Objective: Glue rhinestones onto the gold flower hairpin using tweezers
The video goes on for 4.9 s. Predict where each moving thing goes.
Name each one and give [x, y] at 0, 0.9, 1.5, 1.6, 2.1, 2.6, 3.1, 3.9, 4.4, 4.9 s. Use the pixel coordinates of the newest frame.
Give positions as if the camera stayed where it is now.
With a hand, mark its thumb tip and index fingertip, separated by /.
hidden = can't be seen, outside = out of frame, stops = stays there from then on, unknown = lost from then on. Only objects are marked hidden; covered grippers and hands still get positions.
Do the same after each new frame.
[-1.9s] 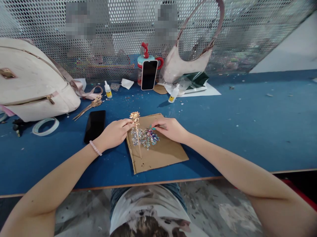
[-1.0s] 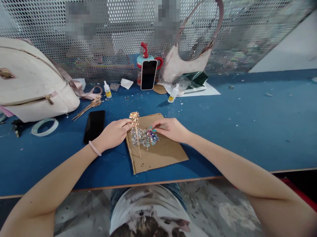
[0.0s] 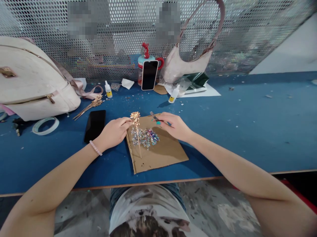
metal tweezers: [157, 119] [147, 122] [150, 122] [148, 120] [145, 124] [146, 123] [147, 120] [149, 119] [152, 120] [147, 130]
right hand: [159, 122]/[152, 123] [143, 123]/[140, 126] [146, 124]/[143, 127] [145, 122]/[142, 124] [144, 124]/[141, 127] [145, 123]/[142, 126] [150, 119]/[147, 121] [150, 122]/[151, 119] [152, 123]/[151, 124] [149, 130]/[145, 132]

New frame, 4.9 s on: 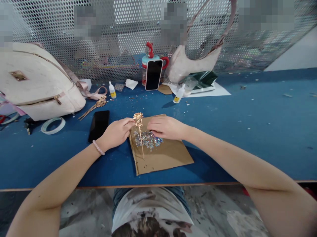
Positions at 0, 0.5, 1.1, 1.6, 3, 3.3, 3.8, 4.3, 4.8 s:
metal tweezers: [151, 130] [154, 124] [153, 123] [152, 119] [147, 129] [148, 132] [149, 127] stops
right hand: [152, 131]/[149, 133] [155, 126]/[151, 127] [152, 126]/[150, 127] [154, 121]/[148, 121] [146, 130]/[144, 133] [148, 131]/[145, 135] [147, 126]/[144, 129] [150, 127]/[146, 130] [150, 127]/[147, 132]

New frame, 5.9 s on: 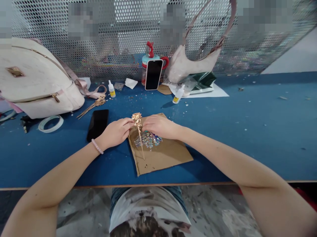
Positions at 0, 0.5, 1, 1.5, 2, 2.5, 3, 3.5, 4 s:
metal tweezers: [145, 130] [142, 131] [144, 130] [145, 151] [145, 149] [149, 147] [150, 150] stops
right hand: [146, 129]/[142, 132] [142, 132]/[139, 137] [146, 129]/[142, 132] [151, 151]/[145, 152] [150, 151]/[143, 153] [153, 149]/[146, 149] [154, 152]/[147, 151] stops

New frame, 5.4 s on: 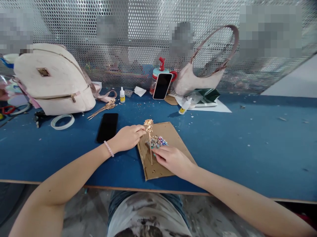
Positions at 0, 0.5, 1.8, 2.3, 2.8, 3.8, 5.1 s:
metal tweezers: [152, 150] [162, 145] [163, 138] [166, 134] [166, 138] [167, 136] [169, 134]
right hand: [157, 153]/[152, 153] [165, 146]/[159, 146] [164, 137]/[160, 140] [172, 134]/[166, 136] [170, 139]/[164, 140] [173, 136]/[167, 138] [175, 134]/[169, 135]

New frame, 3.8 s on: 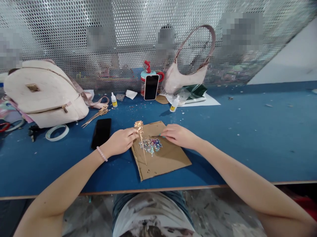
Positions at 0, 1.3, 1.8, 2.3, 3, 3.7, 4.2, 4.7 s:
metal tweezers: [159, 136] [161, 134] [162, 135] [166, 136] [160, 141] [156, 145] [155, 147] [162, 138]
left hand: [134, 140]/[139, 137] [134, 139]/[138, 138] [133, 140]/[138, 139] [133, 140]/[137, 138] [134, 141]/[139, 138] [135, 143]/[141, 140] [136, 142]/[141, 140] [141, 140]/[147, 140]
right hand: [164, 135]/[160, 138] [166, 133]/[161, 135] [166, 135]/[162, 137] [168, 136]/[165, 138] [165, 143]/[170, 148] [160, 147]/[164, 152] [159, 149]/[165, 154] [161, 138]/[166, 143]

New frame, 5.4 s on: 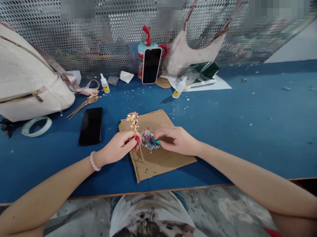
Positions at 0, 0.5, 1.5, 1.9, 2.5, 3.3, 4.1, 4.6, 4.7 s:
metal tweezers: [160, 138] [166, 138] [165, 131] [165, 131] [164, 135] stops
right hand: [159, 141]/[155, 142] [164, 141]/[160, 144] [163, 135]/[160, 135] [164, 135]/[160, 137] [162, 138]/[160, 140] stops

